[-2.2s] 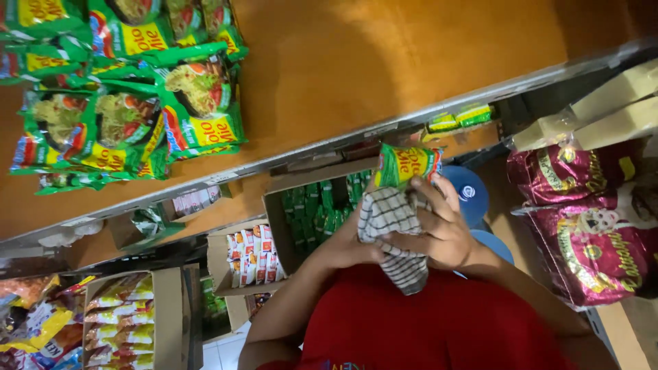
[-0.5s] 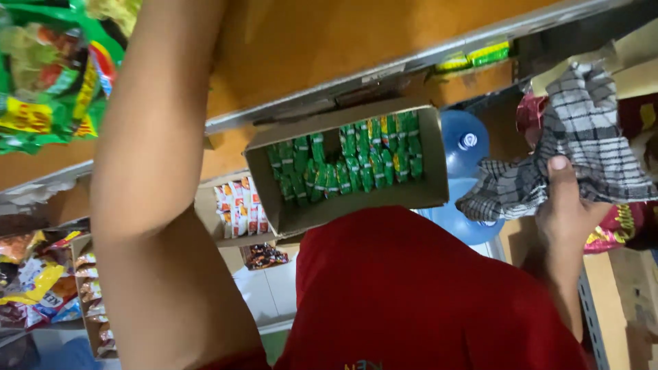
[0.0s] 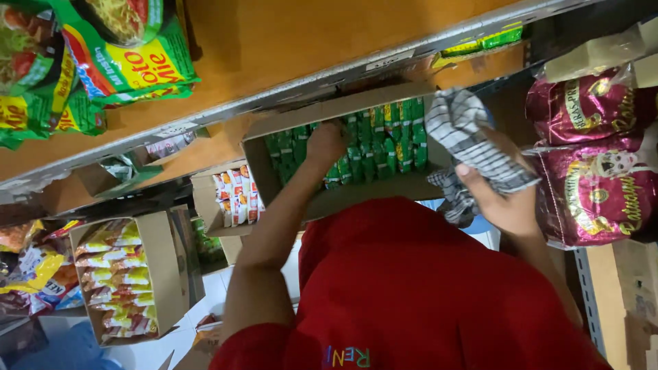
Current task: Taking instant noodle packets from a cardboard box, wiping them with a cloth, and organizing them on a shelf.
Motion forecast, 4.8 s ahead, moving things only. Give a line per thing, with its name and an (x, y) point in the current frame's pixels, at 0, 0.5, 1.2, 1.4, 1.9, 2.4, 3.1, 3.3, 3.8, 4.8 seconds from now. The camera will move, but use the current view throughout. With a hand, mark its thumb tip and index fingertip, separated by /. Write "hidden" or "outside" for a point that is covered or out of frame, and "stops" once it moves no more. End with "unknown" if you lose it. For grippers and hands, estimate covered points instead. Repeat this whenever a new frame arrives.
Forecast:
black and white checkered cloth: (473, 149) (483, 137) (456, 173) (520, 133) (469, 97) (555, 109) (561, 130) (560, 127) (494, 150) (424, 120)
green Soto Mie noodle packet: (334, 132) (340, 128) (422, 144) (470, 122) (396, 164) outside (257, 1) (237, 24) (243, 17) (243, 17)
green Soto Mie noodle packet: hidden hidden hidden hidden hidden hidden hidden hidden (317, 138) (381, 166)
left hand: (352, 139)/(344, 134) (341, 135)/(340, 138) (369, 142)/(375, 135) (386, 160)/(385, 104) (390, 184)/(379, 127) outside (338, 56)/(312, 3) (297, 57)/(279, 7) (333, 140)/(320, 141) (365, 169)/(358, 179)
right hand: (464, 165)/(474, 135) (461, 150)/(466, 119) (449, 148)/(451, 110) (454, 157)/(485, 124) (459, 123)/(481, 80) (537, 131)/(553, 107) (547, 151)/(547, 135) (542, 148)/(543, 130) (498, 169)/(498, 153) (410, 153)/(426, 105)

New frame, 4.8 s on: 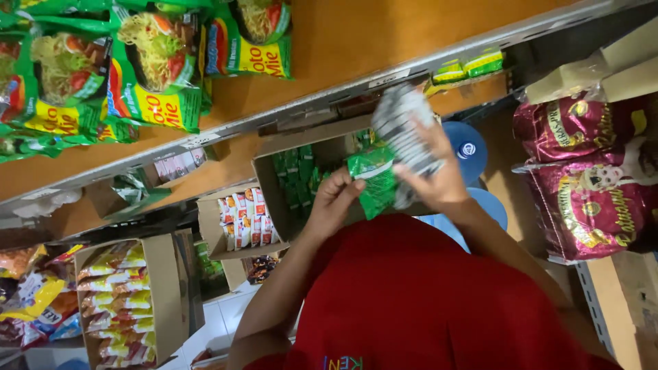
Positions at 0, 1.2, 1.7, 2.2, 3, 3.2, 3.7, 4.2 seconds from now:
black and white checkered cloth: (408, 134) (469, 123) (511, 138) (509, 149) (469, 168) (452, 164) (424, 124) (432, 175)
green Soto Mie noodle packet: (375, 180) (368, 136) outside hidden hidden hidden hidden outside
green Soto Mie noodle packet: hidden hidden hidden hidden (349, 150) (354, 159) (378, 171) (404, 112)
left hand: (360, 183)/(354, 193) (338, 153)/(332, 107) outside unknown
right hand: (399, 164)/(409, 120) (461, 140)/(470, 107) (508, 145)/(513, 124) (504, 164)/(508, 144) (468, 181)/(472, 152) (446, 183)/(451, 149) (409, 159)/(423, 115) (425, 182)/(431, 157)

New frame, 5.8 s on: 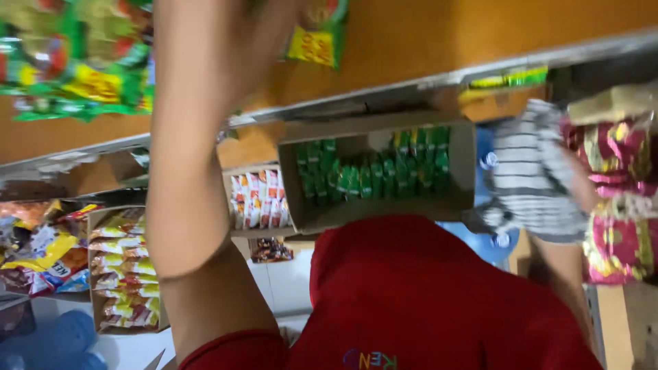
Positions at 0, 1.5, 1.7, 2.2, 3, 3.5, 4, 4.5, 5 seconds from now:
black and white checkered cloth: (533, 175) (366, 169) (424, 133) (533, 170) (514, 159) (540, 143) (581, 153) (466, 176) (470, 166)
green Soto Mie noodle packet: hidden (418, 121) (380, 164) (465, 133) (430, 169) outside hidden hidden hidden
green Soto Mie noodle packet: hidden hidden hidden hidden hidden hidden hidden (307, 144) (327, 143)
left hand: (347, 69)/(339, 65) (370, 165)/(359, 138) (371, 161)/(365, 159) (421, 164)/(417, 108) (408, 189)/(405, 136) outside outside (325, 145)/(320, 144) (327, 155)/(319, 141)
right hand: (549, 165)/(545, 152) (390, 184)/(376, 143) (421, 163)/(443, 111) (475, 180)/(493, 152) (477, 161)/(493, 107) (557, 128)/(564, 92) (568, 131)/(571, 101) (465, 196)/(478, 148) (466, 180)/(482, 134)

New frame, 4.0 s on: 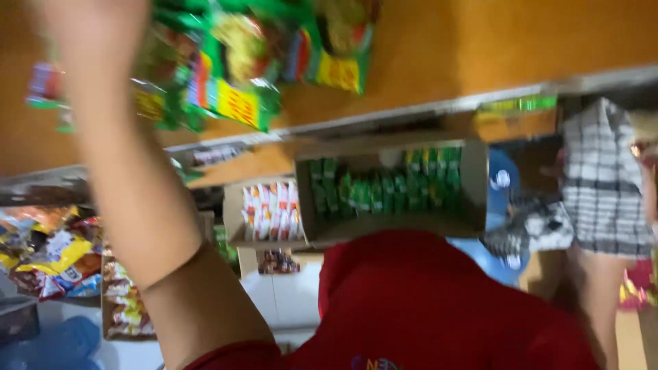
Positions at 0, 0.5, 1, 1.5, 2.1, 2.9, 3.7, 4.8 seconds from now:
black and white checkered cloth: (591, 190) (476, 205) (480, 196) (420, 164) (467, 239) (600, 194) (600, 197) (462, 180)
green Soto Mie noodle packet: hidden (320, 162) (340, 163) (372, 171) (437, 157) outside hidden hidden
left hand: (182, 33)/(179, 21) (336, 164)/(331, 163) (338, 175)/(331, 161) (388, 193)/(377, 184) (429, 206)/(417, 156) outside unknown
right hand: (577, 168)/(581, 139) (474, 224)/(488, 179) (475, 209)/(492, 165) (437, 186)/(445, 145) (472, 227)/(475, 204) (593, 188)/(593, 143) (590, 197)/(589, 168) (462, 203)/(482, 157)

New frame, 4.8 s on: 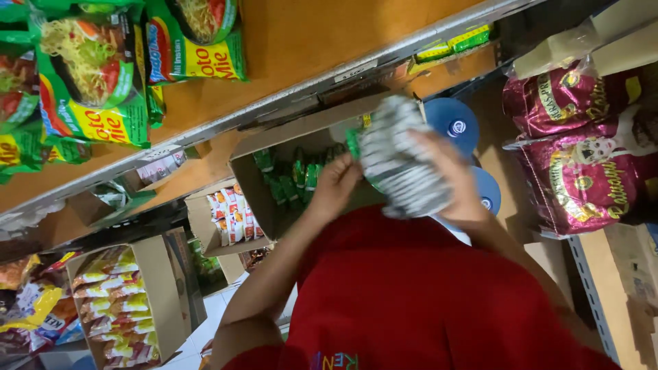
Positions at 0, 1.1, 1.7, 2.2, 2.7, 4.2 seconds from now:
black and white checkered cloth: (401, 159) (409, 171) (467, 135) (490, 118) (522, 100) (347, 149)
green Soto Mie noodle packet: (360, 142) (428, 104) (303, 153) outside outside outside
left hand: (359, 166)/(365, 167) (400, 196)/(390, 149) (265, 178)/(242, 156) outside outside (340, 165)/(314, 130)
right hand: (406, 183)/(415, 132) (411, 178)/(402, 152) (466, 120)/(473, 83) (483, 125)/(501, 96) (547, 133)/(532, 131) (375, 159)/(355, 122)

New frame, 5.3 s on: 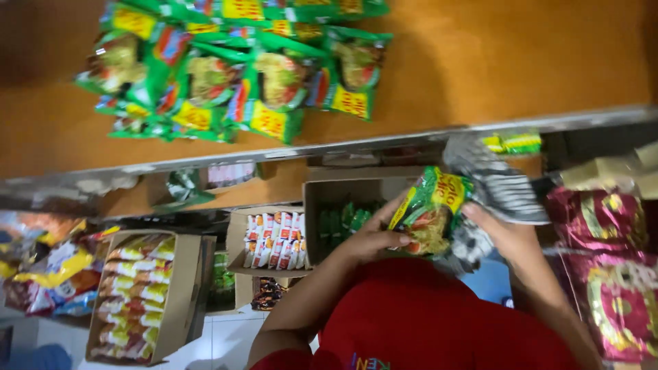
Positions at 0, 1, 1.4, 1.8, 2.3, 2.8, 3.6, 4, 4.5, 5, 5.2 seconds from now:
black and white checkered cloth: (493, 190) (549, 227) (581, 218) (561, 235) (518, 207) (506, 173) (483, 215) (580, 196) (590, 215) (594, 232) (603, 245)
green Soto Mie noodle packet: (432, 211) (211, 72) (195, 67) stops
green Soto Mie noodle packet: hidden hidden hidden (421, 178) (414, 179) (450, 192) (436, 216) (315, 91) (272, 72) (300, 61) (300, 61)
left hand: (410, 243)/(418, 189) (179, 66)/(154, 44) (375, 197)/(371, 193) (429, 187)/(413, 165) (404, 196)/(400, 169) (429, 213)/(437, 193) (431, 249)/(441, 192) (311, 124)/(283, 78) (290, 92)/(265, 57) (327, 104)/(301, 68) (378, 177)/(367, 163)
right hand: (459, 204)/(470, 159) (574, 204)/(560, 192) (559, 246)/(560, 223) (538, 225)/(548, 205) (502, 215)/(520, 188) (492, 187)/(515, 156) (483, 218)/(493, 188) (560, 231)/(558, 233) (578, 243)/(583, 232) (573, 259)/(579, 253) (572, 270)/(576, 272)

